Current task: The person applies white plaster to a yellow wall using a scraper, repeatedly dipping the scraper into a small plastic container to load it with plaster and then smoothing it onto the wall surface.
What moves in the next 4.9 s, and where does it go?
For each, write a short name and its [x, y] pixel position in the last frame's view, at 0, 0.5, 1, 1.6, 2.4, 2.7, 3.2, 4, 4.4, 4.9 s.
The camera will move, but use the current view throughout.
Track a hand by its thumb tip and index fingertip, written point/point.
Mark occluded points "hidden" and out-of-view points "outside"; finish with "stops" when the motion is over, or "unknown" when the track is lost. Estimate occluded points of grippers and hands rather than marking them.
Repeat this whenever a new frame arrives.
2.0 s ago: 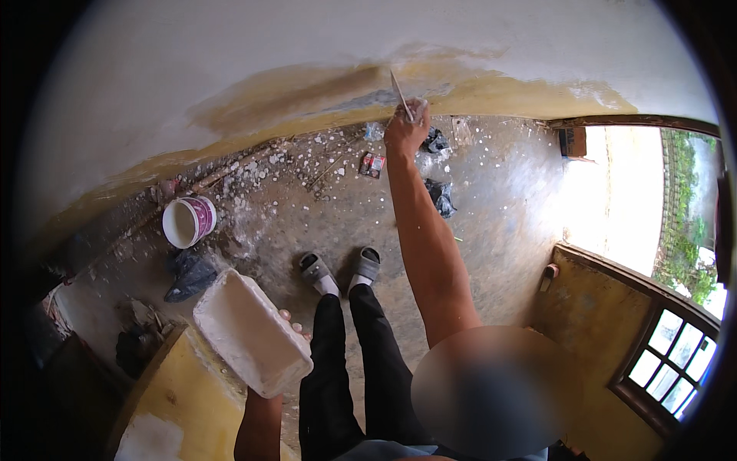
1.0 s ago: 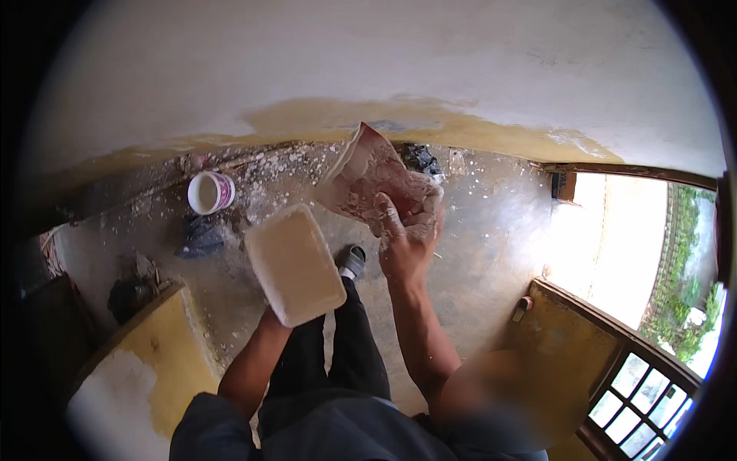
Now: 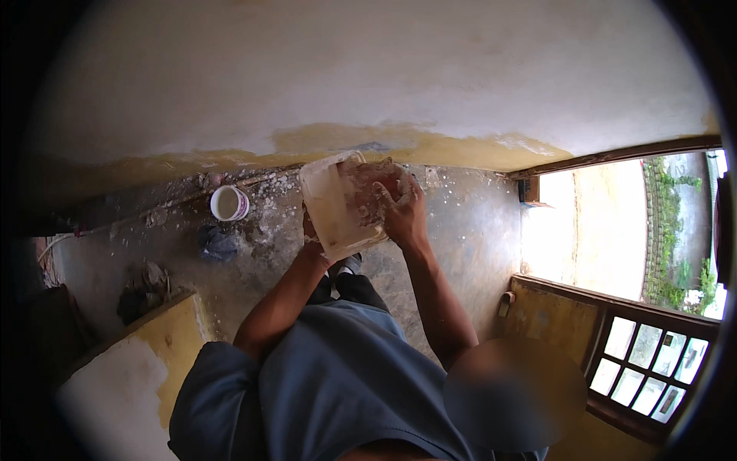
red plastic scraper: [371, 191] [428, 154] [419, 141] [433, 104] [374, 168] [364, 175] [393, 164] [396, 141] [405, 103] [408, 123]
white rectangular plaster container: [343, 205] [324, 181] [295, 221] [312, 216] [344, 199] [361, 185] [359, 171] [300, 204] [294, 219] [303, 229]
left hand: [321, 191]/[354, 180] [311, 178]/[334, 163] [286, 222]/[303, 203] [302, 217]/[319, 196] [332, 185]/[350, 179] [350, 175]/[362, 169] [344, 164]/[361, 161] [289, 202]/[307, 190] [285, 215]/[301, 206] [299, 230]/[309, 216]
right hand: [377, 186]/[379, 173] [441, 162]/[444, 154] [420, 140]/[422, 136] [440, 96]/[439, 93] [389, 172]/[389, 163] [374, 182]/[373, 171] [406, 164]/[406, 158] [398, 140]/[399, 138] [421, 98]/[419, 96] [407, 126]/[404, 118]

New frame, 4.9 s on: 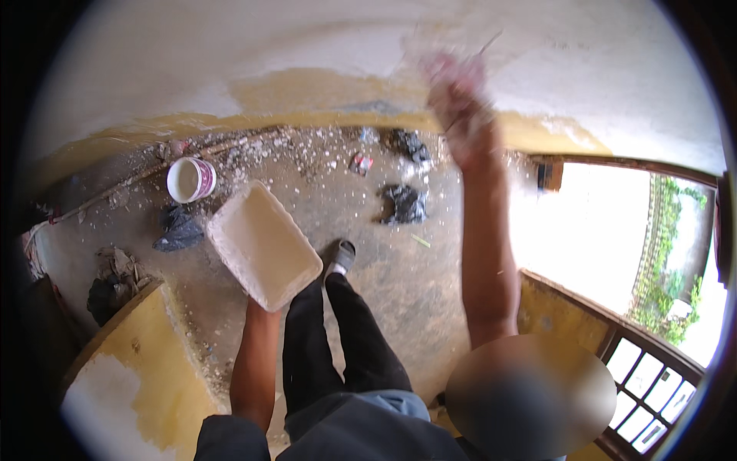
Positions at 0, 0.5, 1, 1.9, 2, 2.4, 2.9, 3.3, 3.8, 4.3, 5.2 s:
red plastic scraper: [454, 76] [381, 78] [417, 44] [385, 187] [407, 182] [463, 148] [491, 106] [558, 54] [515, 109] [615, 134] [385, 72]
white rectangular plaster container: [264, 245] [249, 258] [250, 236] [368, 191] [365, 189] [370, 171] [316, 213] [312, 217] [313, 222] [316, 225] [222, 251]
left hand: [256, 249]/[274, 222] [240, 256]/[260, 234] [238, 232]/[262, 214] [335, 172]/[369, 163] [333, 176]/[363, 165] [343, 155]/[380, 138] [304, 212]/[329, 188] [296, 216]/[325, 194] [298, 225]/[320, 201] [302, 228]/[327, 202] [211, 254]/[235, 225]
right hand: [454, 80]/[446, 67] [395, 73]/[394, 68] [429, 62]/[423, 52] [407, 186]/[403, 179] [425, 181]/[417, 177] [481, 159]/[475, 153] [494, 103]/[498, 102] [572, 55]/[567, 54] [513, 105]/[513, 102] [612, 137]/[618, 134] [404, 80]/[412, 76]

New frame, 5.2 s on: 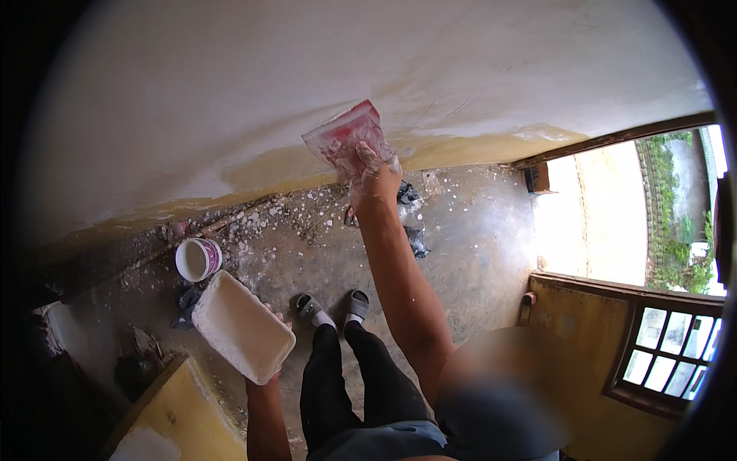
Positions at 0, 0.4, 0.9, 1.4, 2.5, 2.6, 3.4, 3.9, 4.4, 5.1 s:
red plastic scraper: [349, 139] [523, 107] [572, 87] [453, 145] [401, 222] [413, 215] [498, 83] [563, 55] [479, 76] [543, 81]
white rectangular plaster container: [243, 327] [245, 320] [272, 318] [292, 304] [366, 234] [366, 229] hidden hidden hidden hidden
left hand: [234, 331]/[249, 303] [233, 329]/[252, 301] [256, 324]/[281, 296] [274, 308]/[293, 283] [337, 222]/[367, 204] [337, 224]/[370, 205] unknown
right hand: [368, 143]/[374, 137] [508, 117]/[513, 118] [561, 104]/[571, 96] [463, 154]/[471, 139] [401, 213]/[404, 204] [424, 202]/[423, 198] [511, 75]/[507, 73] [579, 66]/[568, 56] [490, 73]/[483, 68] [556, 88]/[547, 81]

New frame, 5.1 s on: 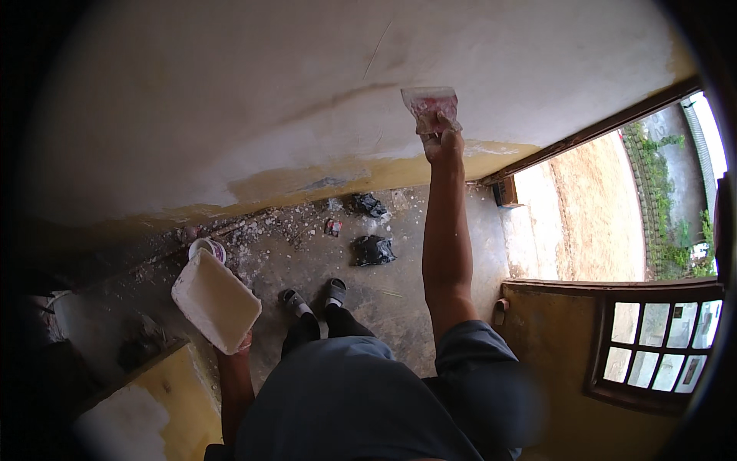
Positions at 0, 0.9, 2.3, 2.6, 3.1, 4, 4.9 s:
red plastic scraper: [432, 109] [434, 91] [401, 150] [401, 130] [409, 100] [433, 116] [373, 120]
right hand: [441, 112]/[438, 108] [445, 85]/[442, 89] [405, 147]/[403, 148] [407, 130]/[406, 133] [416, 101]/[416, 100] [429, 122]/[430, 123] [368, 126]/[372, 119]

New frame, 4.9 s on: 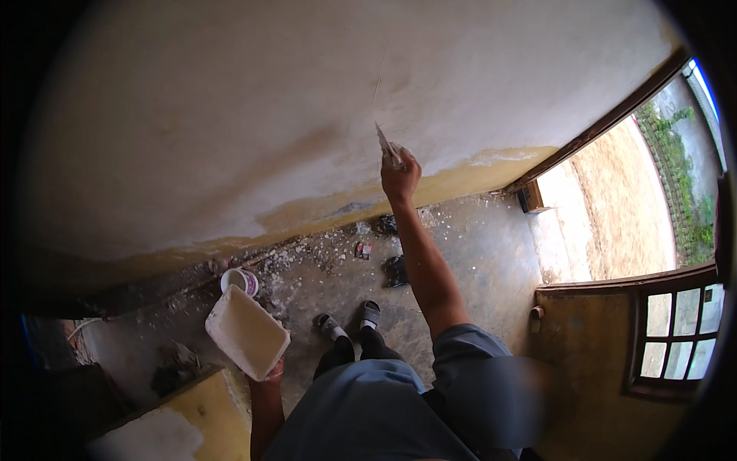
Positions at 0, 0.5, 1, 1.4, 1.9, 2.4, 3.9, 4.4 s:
red plastic scraper: [386, 145] [407, 138] [396, 142] [393, 200] [389, 160] [377, 186] [419, 139] [380, 147]
white rectangular plaster container: [246, 332] [250, 337] [286, 301] [299, 283] hidden hidden [309, 288] [297, 298]
left hand: [228, 343]/[239, 317] [238, 346]/[251, 320] [266, 298]/[285, 280] [273, 276]/[292, 261] unknown
right hand: [382, 152]/[385, 144] [404, 141]/[411, 136] [393, 146]/[399, 143] [389, 197]/[392, 192] [389, 168]/[391, 165] [377, 180]/[378, 180] [414, 146]/[422, 142] [375, 159]/[381, 152]

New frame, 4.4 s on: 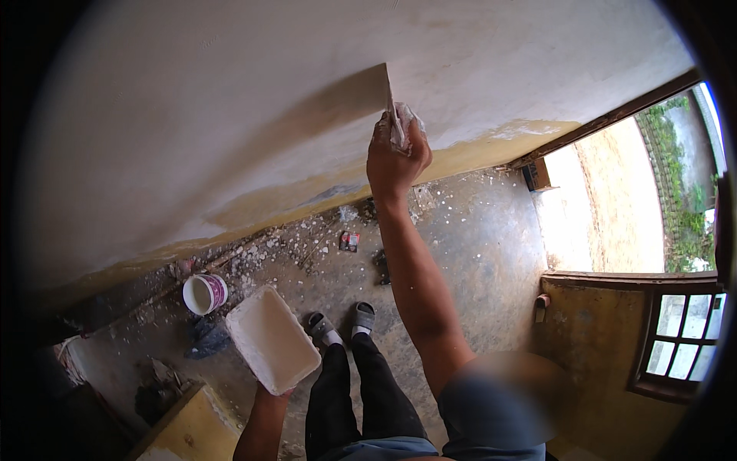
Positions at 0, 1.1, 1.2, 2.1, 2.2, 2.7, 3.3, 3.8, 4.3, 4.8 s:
red plastic scraper: [394, 104] [494, 121] [504, 112] [428, 131] [439, 152] [379, 127] [448, 146] [385, 166] [333, 191] [338, 164]
white rectangular plaster container: [272, 340] [264, 342] [266, 342] [273, 340] [273, 340] [276, 337] [273, 345] [274, 344] [259, 351] [252, 353]
left hand: [257, 339]/[277, 319] [256, 342]/[276, 323] [255, 343]/[274, 324] [264, 341]/[284, 321] [264, 339]/[285, 320] [264, 339]/[284, 319] [262, 345]/[282, 328] [259, 344]/[283, 323] [249, 352]/[270, 334] [243, 353]/[262, 335]
right hand: [385, 123]/[394, 111] [499, 126]/[503, 125] [508, 114]/[510, 116] [427, 152]/[421, 138] [434, 163]/[429, 149] [380, 154]/[378, 139] [443, 153]/[445, 150] [363, 171]/[371, 168] [339, 191]/[340, 186] [319, 175]/[332, 162]

